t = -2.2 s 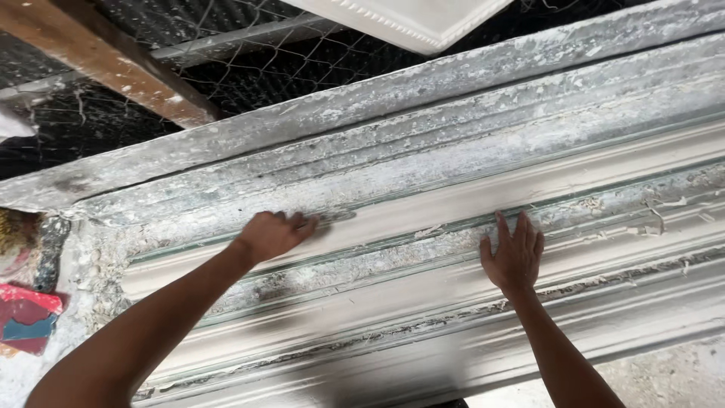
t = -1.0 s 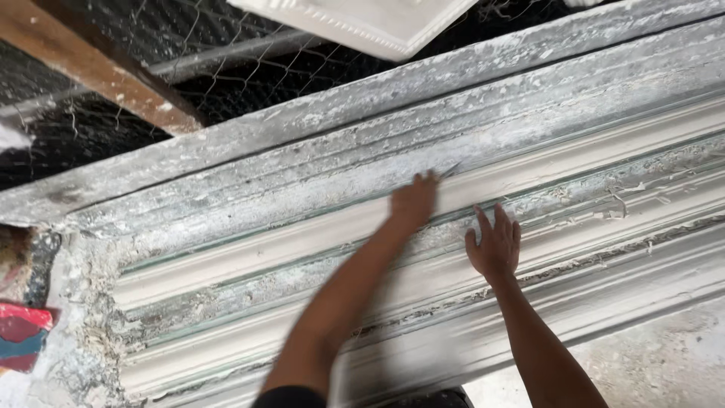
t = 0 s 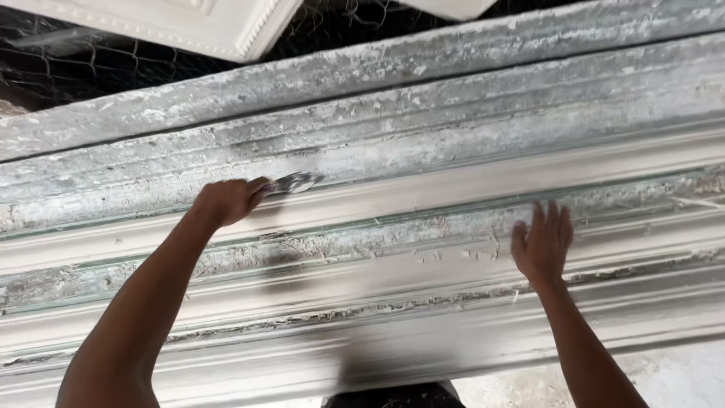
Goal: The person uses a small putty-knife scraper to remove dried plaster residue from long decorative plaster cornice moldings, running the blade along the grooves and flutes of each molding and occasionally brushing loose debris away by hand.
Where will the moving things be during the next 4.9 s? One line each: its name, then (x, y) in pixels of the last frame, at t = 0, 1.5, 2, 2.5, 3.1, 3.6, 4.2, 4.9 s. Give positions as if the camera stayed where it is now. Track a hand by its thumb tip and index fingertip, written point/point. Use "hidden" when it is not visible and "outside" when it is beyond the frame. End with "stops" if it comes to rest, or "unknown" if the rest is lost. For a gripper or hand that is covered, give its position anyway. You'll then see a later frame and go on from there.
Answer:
small putty-knife scraper: (280, 186) (389, 168) (525, 150) (590, 148) (521, 159) (556, 137) (685, 120) (670, 137)
left hand: (275, 190)/(276, 181) (394, 173)/(391, 154) (507, 163)/(508, 145) (568, 154)/(562, 146) (501, 166)/(519, 152) (554, 145)/(544, 133) (662, 128)/(676, 111) (651, 146)/(669, 131)
right hand: (516, 220)/(534, 197) (624, 198)/(642, 173) (629, 201)/(635, 176) (626, 200)/(641, 178) (616, 200)/(632, 176) (718, 197)/outside outside outside

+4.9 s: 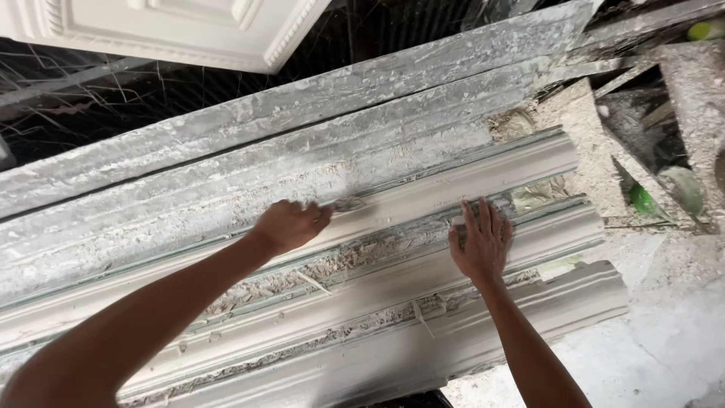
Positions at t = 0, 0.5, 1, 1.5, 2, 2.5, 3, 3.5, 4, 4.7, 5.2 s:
small putty-knife scraper: (336, 207) (379, 197) (401, 176) (416, 167) (423, 168) (429, 168) (451, 154) (435, 152) (432, 172) (527, 140) (386, 179)
left hand: (320, 219)/(333, 203) (364, 209)/(377, 192) (388, 191)/(382, 188) (410, 173)/(398, 172) (412, 176)/(413, 172) (420, 176)/(424, 166) (443, 161)/(441, 160) (430, 158)/(425, 160) (421, 175)/(442, 161) (506, 158)/(513, 146) (389, 203)/(376, 188)
right hand: (455, 228)/(466, 201) (483, 220)/(493, 196) (486, 216)/(499, 190) (487, 218)/(498, 193) (490, 218)/(501, 192) (490, 217)/(500, 190) (469, 218)/(490, 189) (516, 198)/(523, 173) (510, 204)/(520, 176) (513, 203)/(521, 175) (512, 192)/(518, 165)

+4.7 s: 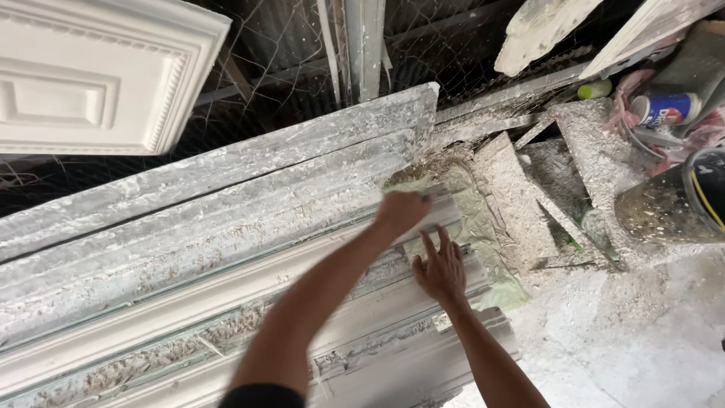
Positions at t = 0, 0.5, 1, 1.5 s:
small putty-knife scraper: (428, 197) (298, 239) (181, 384) outside
left hand: (411, 214)/(417, 203) (300, 262)/(291, 248) (193, 404)/(180, 390) outside
right hand: (419, 256)/(424, 229) (422, 245)/(424, 219) (298, 296)/(297, 283) outside

